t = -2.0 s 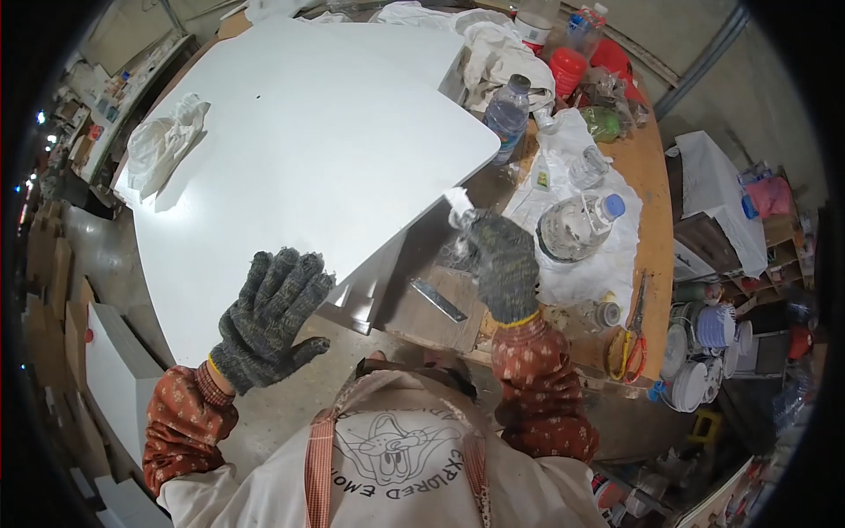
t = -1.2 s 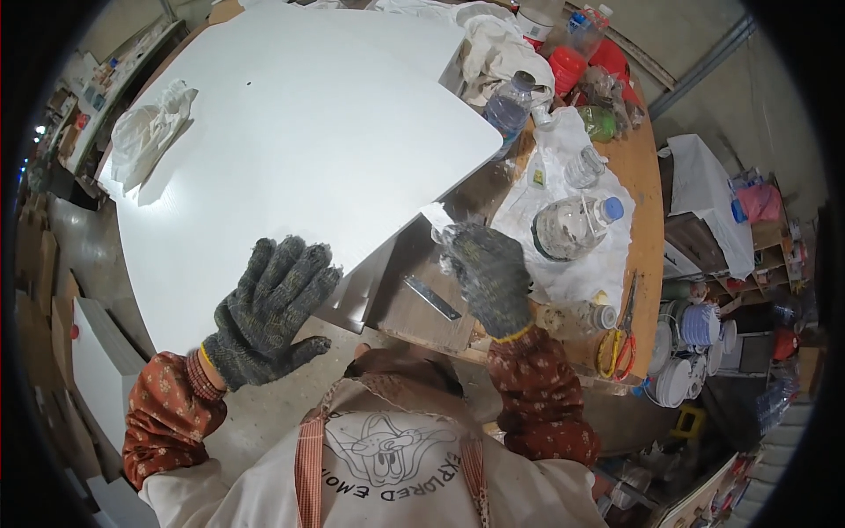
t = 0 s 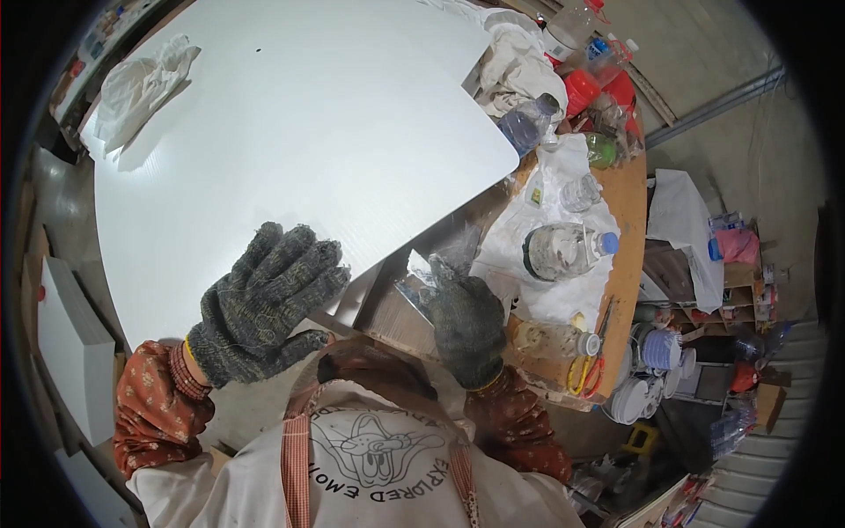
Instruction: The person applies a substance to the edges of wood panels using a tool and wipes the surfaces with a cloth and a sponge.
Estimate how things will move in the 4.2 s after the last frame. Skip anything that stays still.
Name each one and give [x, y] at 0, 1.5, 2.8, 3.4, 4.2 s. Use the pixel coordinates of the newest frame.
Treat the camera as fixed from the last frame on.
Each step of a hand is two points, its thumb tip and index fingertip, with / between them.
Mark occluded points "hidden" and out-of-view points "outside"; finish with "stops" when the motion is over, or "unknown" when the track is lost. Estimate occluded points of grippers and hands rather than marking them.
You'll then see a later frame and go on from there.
metal blade with white putty tip: [421, 268] [469, 279] [465, 245] [463, 233] [452, 232]
left hand: [313, 331]/[333, 268] [450, 253]/[459, 174] [188, 396]/[187, 383] [162, 377]/[152, 356] [179, 381]/[162, 355]
right hand: [435, 291]/[435, 266] [465, 313]/[470, 290] [457, 276]/[461, 263] [469, 280]/[466, 264] [457, 265]/[460, 249]

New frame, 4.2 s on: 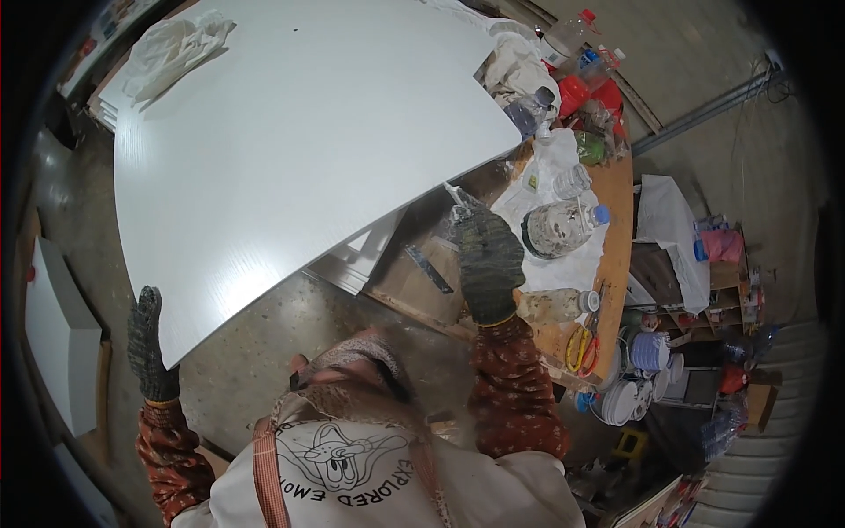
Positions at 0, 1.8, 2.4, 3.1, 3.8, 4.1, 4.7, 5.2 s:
metal blade with white putty tip: [456, 197] [439, 230] [436, 225] [433, 220] [457, 184] [402, 201] [508, 177] [482, 207]
gray sandpaper sheet: [448, 227] hidden hidden [430, 232] [439, 179] [390, 198] [490, 171] [466, 201]
left hand: [167, 326]/[154, 295] [162, 322]/[143, 295] [166, 323]/[151, 295] [166, 319]/[154, 290] [168, 316]/[156, 287] [170, 317]/[157, 290] [162, 313]/[152, 284] [157, 258]/[149, 221]
right hand: [462, 220]/[465, 206] [456, 214]/[475, 200] [430, 226]/[455, 216] [427, 246]/[452, 210] [441, 212]/[462, 170] [398, 220]/[432, 167] [474, 195]/[491, 169] [469, 228]/[501, 198]

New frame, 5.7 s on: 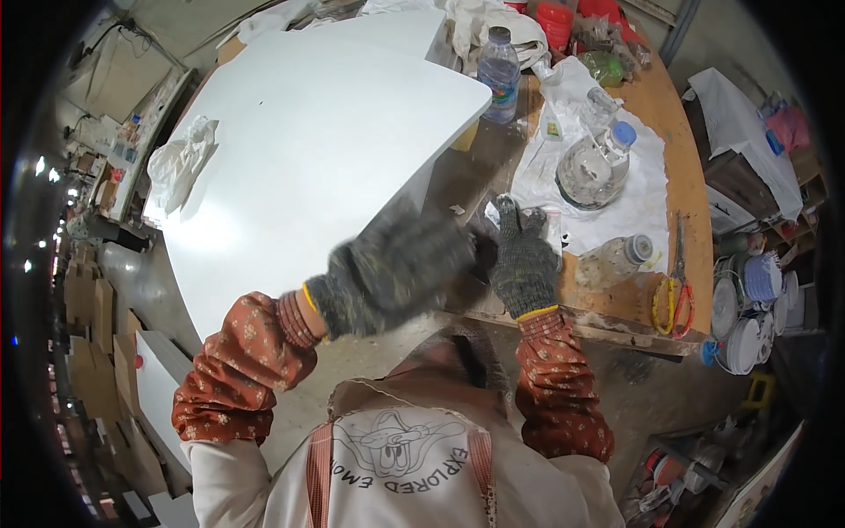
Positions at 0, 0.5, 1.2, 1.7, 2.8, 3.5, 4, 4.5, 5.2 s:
metal blade with white putty tip: [492, 214] [507, 237] [523, 229] [477, 252] [392, 355] [418, 334] [637, 296] [641, 241] [639, 237]
dark utility blade: [461, 262] [461, 262] [461, 262] [461, 262] [452, 248] [460, 290] [674, 286] [653, 242] hidden
gray sandpaper sheet: [482, 218] [497, 237] [524, 228] [504, 239] [492, 194] stops
left hand: [435, 290]/[456, 241] [337, 169]/[337, 146] [346, 169]/[345, 143] [446, 311]/[466, 285] [400, 372]/[409, 356] [427, 357]/[436, 344] [630, 326]/[634, 318] [650, 276]/[644, 266] [649, 276]/[647, 244]
right hand: [492, 249]/[503, 208] [512, 265]/[520, 227] [543, 267]/[547, 246] [485, 297]/[499, 256] [436, 304]/[452, 260] [466, 324]/[467, 296] [671, 310]/[674, 290] [664, 262]/[659, 238] [647, 258]/[634, 236]

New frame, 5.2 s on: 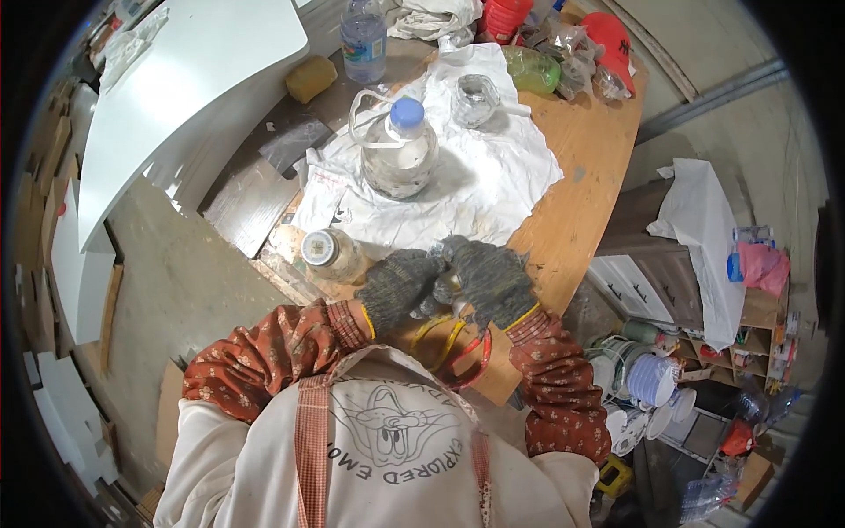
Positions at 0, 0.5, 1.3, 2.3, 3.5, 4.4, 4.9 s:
left hand: [436, 300]/[450, 265] [435, 288]/[445, 272] [436, 279]/[443, 267] [435, 262]/[441, 277] [443, 302]/[423, 278] [431, 282]/[442, 272] [434, 298]/[446, 274]
right hand: [454, 281]/[452, 251] [460, 284]/[464, 269] [463, 282]/[458, 262] [448, 275]/[455, 260] [462, 251]/[465, 241] [461, 280]/[460, 257] [459, 281]/[463, 264]

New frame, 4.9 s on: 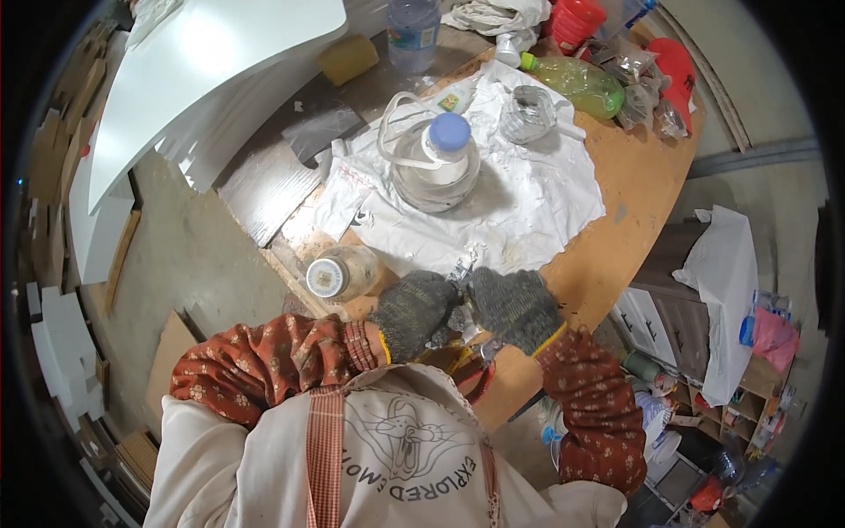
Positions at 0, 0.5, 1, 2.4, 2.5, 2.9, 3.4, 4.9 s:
metal blade with white putty tip: [463, 267] [459, 283] [463, 278] [476, 282] [477, 286] [484, 347] [248, 306] [329, 318]
left hand: [446, 321]/[463, 298] [448, 328]/[462, 301] [450, 319]/[462, 302] [464, 337]/[468, 315] [458, 343]/[464, 315] [435, 365]/[446, 354] [262, 329]/[278, 314] [314, 224]/[338, 197]
right hand: [475, 305]/[483, 287] [480, 303]/[489, 290] [479, 301]/[487, 283] [508, 271]/[510, 252] [506, 267]/[511, 245] [521, 304]/[538, 264] [217, 316]/[222, 285] [313, 332]/[335, 317]

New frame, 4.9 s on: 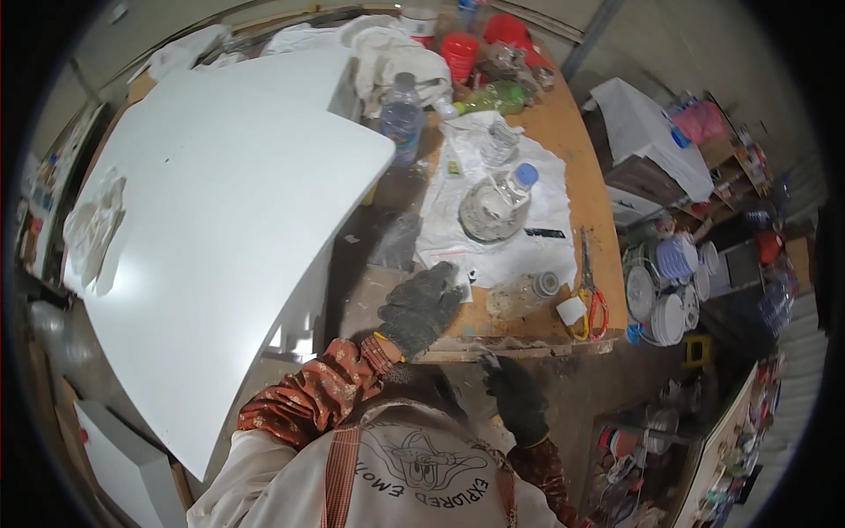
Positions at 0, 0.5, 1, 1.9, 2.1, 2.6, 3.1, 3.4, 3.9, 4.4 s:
metal blade with white putty tip: [490, 360] [576, 242] [542, 204] [488, 218] [484, 219] [486, 209] [491, 208] [508, 204] [521, 194] [521, 225]
large clear bottle with blue cap and handle: [496, 206] [496, 206] [497, 175] [522, 138] [563, 148] [563, 180] stops
yellow sponge: [371, 194] [371, 194] hidden hidden hidden hidden [350, 185] [416, 177] [467, 217] [457, 257]
left hand: [454, 297]/[454, 269] [519, 213]/[510, 151] [516, 160]/[500, 117] [551, 136]/[538, 91] [592, 137]/[583, 101] [488, 158]/[503, 126] [366, 206]/[356, 214] [430, 197]/[401, 155] [484, 240]/[450, 200] [492, 292]/[444, 227]
right hand: [489, 379]/[492, 356] [582, 271]/[577, 256] [570, 227]/[570, 212] [502, 211]/[503, 211] [496, 217]/[497, 219] [496, 214]/[492, 211] [508, 207]/[503, 205] [529, 204]/[520, 196] [541, 196]/[529, 190] [554, 245]/[542, 231]

